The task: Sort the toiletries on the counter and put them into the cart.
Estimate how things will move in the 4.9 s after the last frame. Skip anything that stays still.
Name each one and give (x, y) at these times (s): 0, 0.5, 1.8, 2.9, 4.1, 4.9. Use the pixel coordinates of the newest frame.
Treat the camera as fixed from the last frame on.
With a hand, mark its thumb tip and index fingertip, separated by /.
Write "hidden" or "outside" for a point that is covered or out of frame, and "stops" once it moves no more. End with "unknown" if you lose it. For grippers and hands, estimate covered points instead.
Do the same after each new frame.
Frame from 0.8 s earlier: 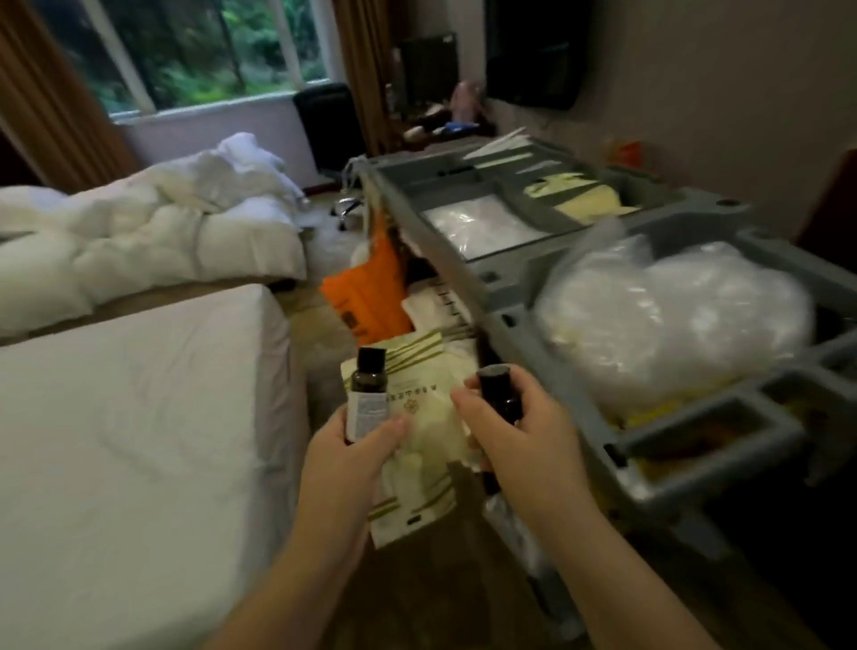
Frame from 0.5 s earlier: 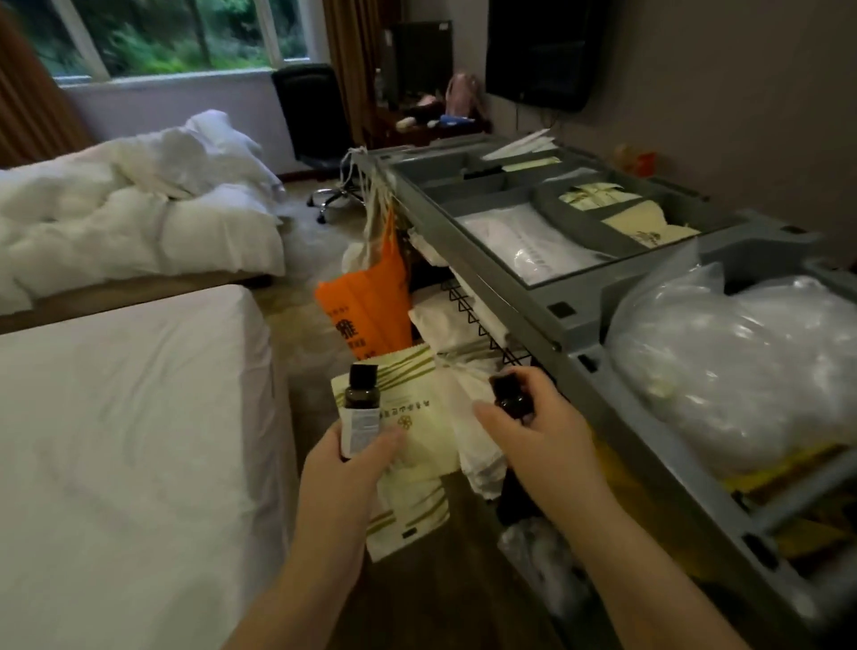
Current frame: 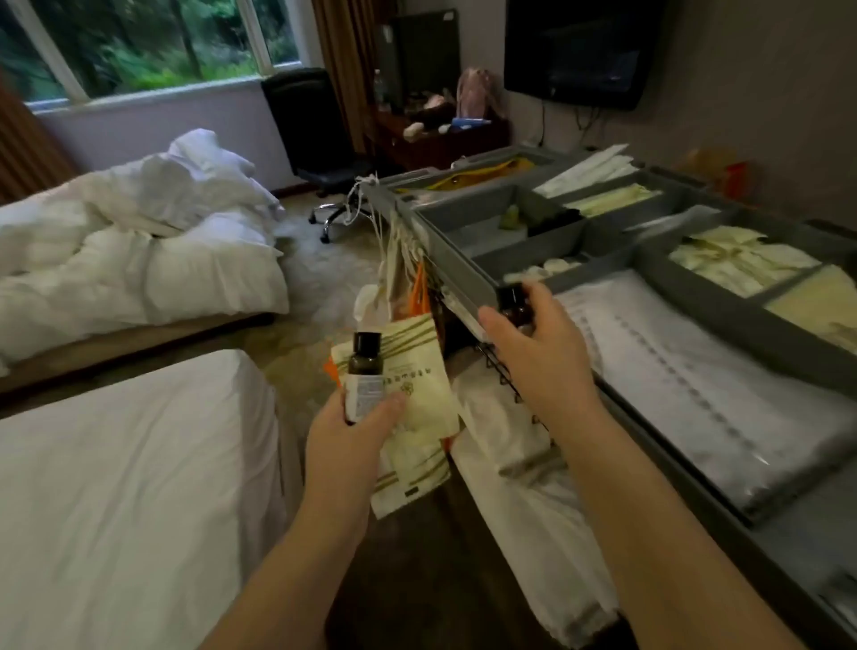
small dark bottle with white label: (516, 310) (496, 185) (500, 227) (500, 227) hidden hidden
small dark bottle with white label: (363, 378) (402, 197) (481, 175) (481, 230) (485, 226) hidden
pale yellow striped sachet: (408, 379) (427, 208) (490, 192) (488, 182) (576, 201) (667, 222)
narrow pale yellow striped sachet: (410, 472) (405, 234) (466, 231) (470, 224) (538, 212) (600, 193)
pale yellow striped sachet: hidden hidden hidden hidden (541, 163) (599, 159)
left hand: (400, 393)/(399, 381) (418, 210)/(418, 205) (489, 198)/(488, 191) (485, 195)/(483, 182) (538, 185)/(544, 171) (605, 176)/(614, 152)
right hand: (481, 302)/(489, 285) (494, 179)/(511, 161) (513, 201)/(538, 195) (493, 232)/(512, 225) (583, 207)/(593, 197) (681, 219)/(688, 223)

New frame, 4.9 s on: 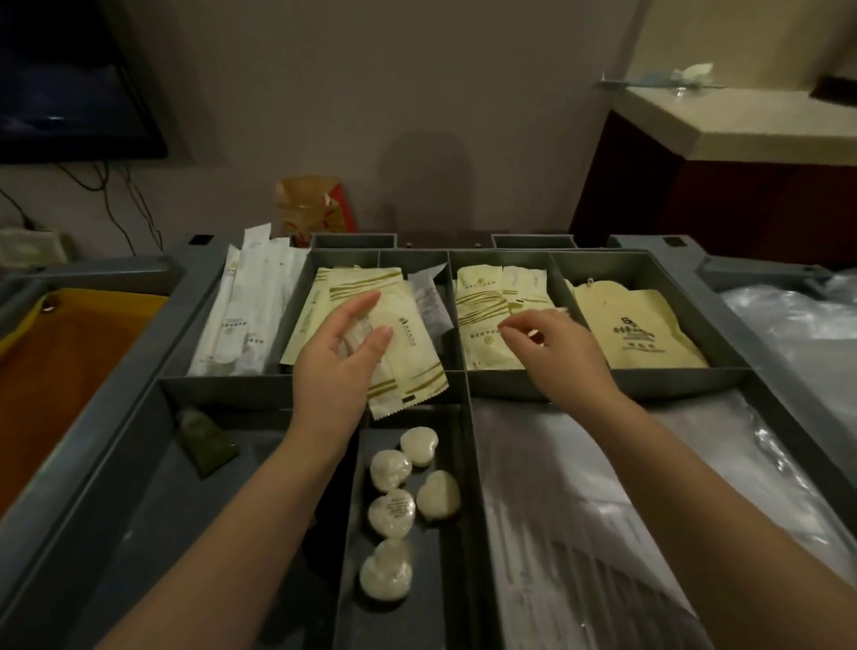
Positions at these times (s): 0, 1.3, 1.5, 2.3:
narrow pale yellow striped sachet: (402, 351) (530, 308) stops
pale yellow striped sachet: (359, 303) (416, 326) (456, 344) (497, 328)
left hand: (386, 323)/(381, 287) (421, 360)/(404, 269) (445, 370)/(409, 278) (352, 323)/(377, 327)
right hand: (502, 322)/(497, 318) (526, 311)/(528, 303) (456, 341)/(466, 309) (514, 321)/(510, 319)

